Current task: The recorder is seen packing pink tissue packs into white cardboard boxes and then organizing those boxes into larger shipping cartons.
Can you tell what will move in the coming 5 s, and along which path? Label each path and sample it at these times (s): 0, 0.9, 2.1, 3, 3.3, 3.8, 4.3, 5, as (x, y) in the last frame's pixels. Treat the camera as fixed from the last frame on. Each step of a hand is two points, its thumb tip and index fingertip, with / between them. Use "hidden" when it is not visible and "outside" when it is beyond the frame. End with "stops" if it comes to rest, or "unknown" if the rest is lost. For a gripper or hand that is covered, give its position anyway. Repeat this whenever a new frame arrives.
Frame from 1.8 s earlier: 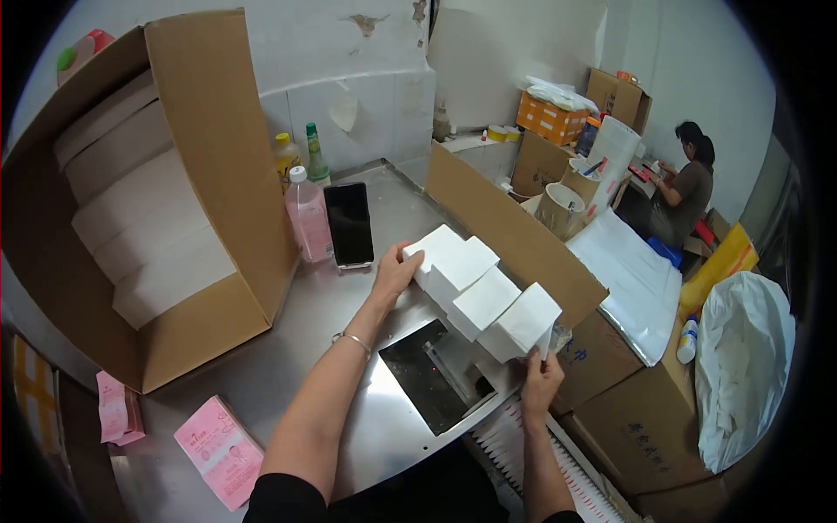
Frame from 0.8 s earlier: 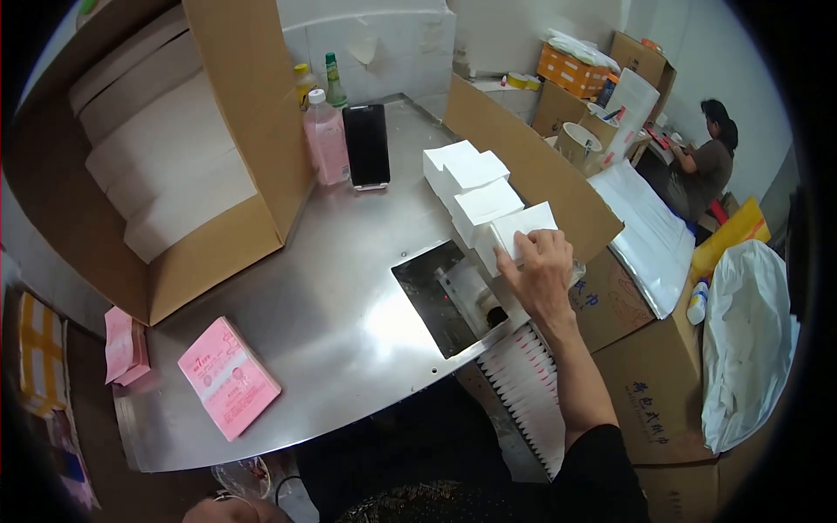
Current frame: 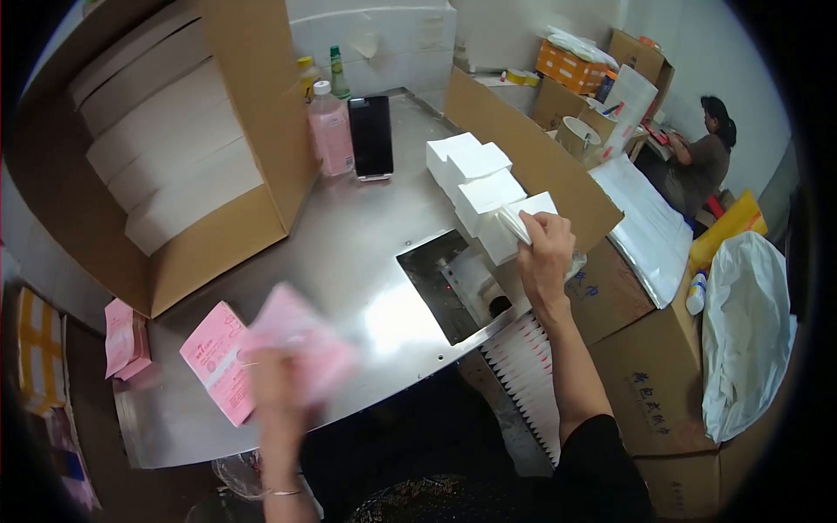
pink wallet tissue pack: (298, 343) (373, 329) (395, 341) (389, 309) (445, 284) (479, 289) hidden hidden
pink wallet tissue pack: hidden hidden hidden hidden hidden (243, 359) (382, 322) (384, 335)
left hand: (298, 369)/(295, 364) (388, 357)/(368, 325) (390, 373)/(386, 343) (392, 375)/(388, 320) (350, 407)/(357, 391) (248, 388)/(244, 369) (398, 374)/(376, 326) (381, 370)/(352, 342)
right hand: (522, 238)/(522, 218) (509, 235)/(515, 230) (508, 232)/(514, 219) (390, 318)/(383, 299) (458, 300)/(461, 299) (514, 234)/(516, 226) (370, 353)/(362, 337) (500, 238)/(504, 242)

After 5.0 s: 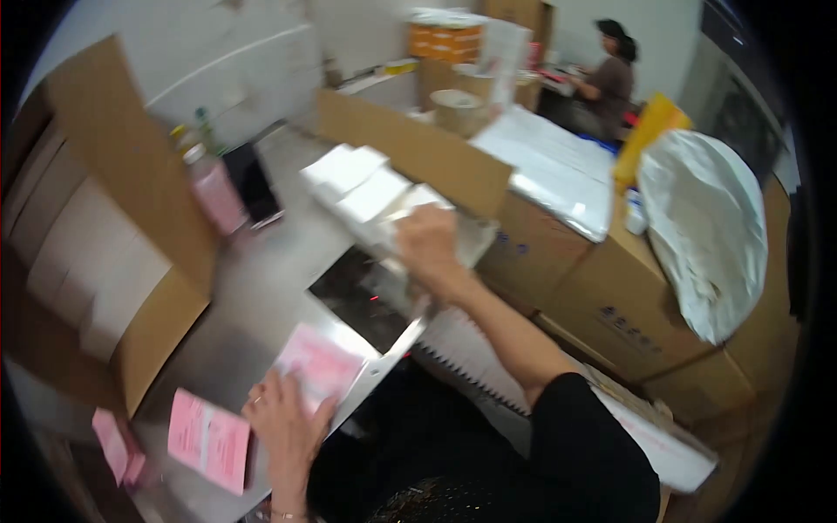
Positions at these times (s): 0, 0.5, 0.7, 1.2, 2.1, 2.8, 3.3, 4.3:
pink wallet tissue pack: (315, 370) (299, 374) (292, 340) (295, 420) stops
small bunch of white tissues: (418, 207) (317, 403) hidden hidden hidden hidden hidden hidden
left hand: (331, 401)/(295, 385) (318, 409)/(300, 376) (334, 401)/(301, 358) (413, 420)/(422, 398) (486, 469)/(502, 451) (414, 337)/(409, 307) (393, 294)/(402, 297) (244, 354)/(226, 336)
right hand: (398, 237)/(404, 239) (342, 419)/(318, 405) (310, 341)/(304, 331) (520, 357)/(516, 333) (590, 420)/(623, 403) (587, 424)/(617, 404) (583, 420)/(610, 400) (584, 414)/(606, 396)

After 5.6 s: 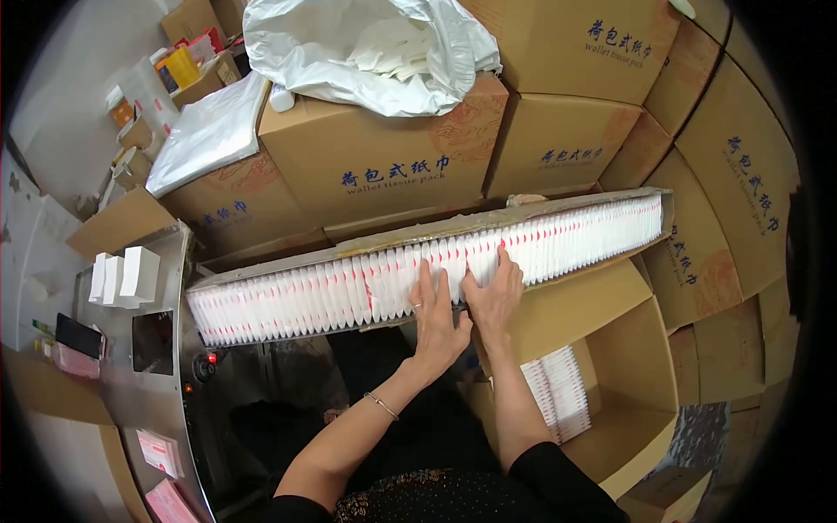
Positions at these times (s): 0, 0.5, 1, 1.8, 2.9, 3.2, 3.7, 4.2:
row of tissue packs: (379, 285) (379, 285) (379, 285) (392, 272) (455, 286) (578, 397) (557, 391) (593, 375)
left hand: (460, 315)/(442, 272) (437, 306)/(382, 275) (404, 318)/(386, 283) (341, 304)/(299, 281) (404, 323)/(365, 277) (564, 385)/(594, 332) (553, 397)/(564, 388) (491, 267)/(457, 232)
right hand: (472, 273)/(501, 248) (473, 271)/(503, 246) (477, 269)/(506, 243) (452, 262)/(491, 239) (510, 310)/(558, 297) (574, 428)/(582, 426) (548, 420)/(555, 421) (535, 284)/(541, 274)

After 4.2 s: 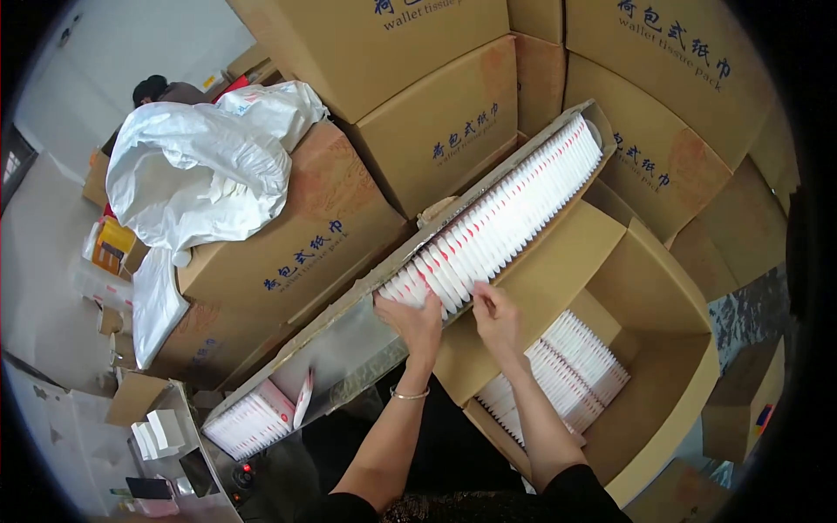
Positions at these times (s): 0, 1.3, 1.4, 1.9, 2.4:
row of tissue packs: (464, 251) (458, 258) (458, 255) (463, 251) (387, 321)
left hand: (423, 301)/(375, 286) (425, 305)/(371, 291) (425, 305)/(371, 291) (436, 306)/(377, 290) (364, 357)/(304, 351)
right hand: (472, 299)/(475, 284) (490, 223)/(511, 208) (495, 226)/(506, 210) (524, 202)/(534, 189) (430, 298)/(461, 239)

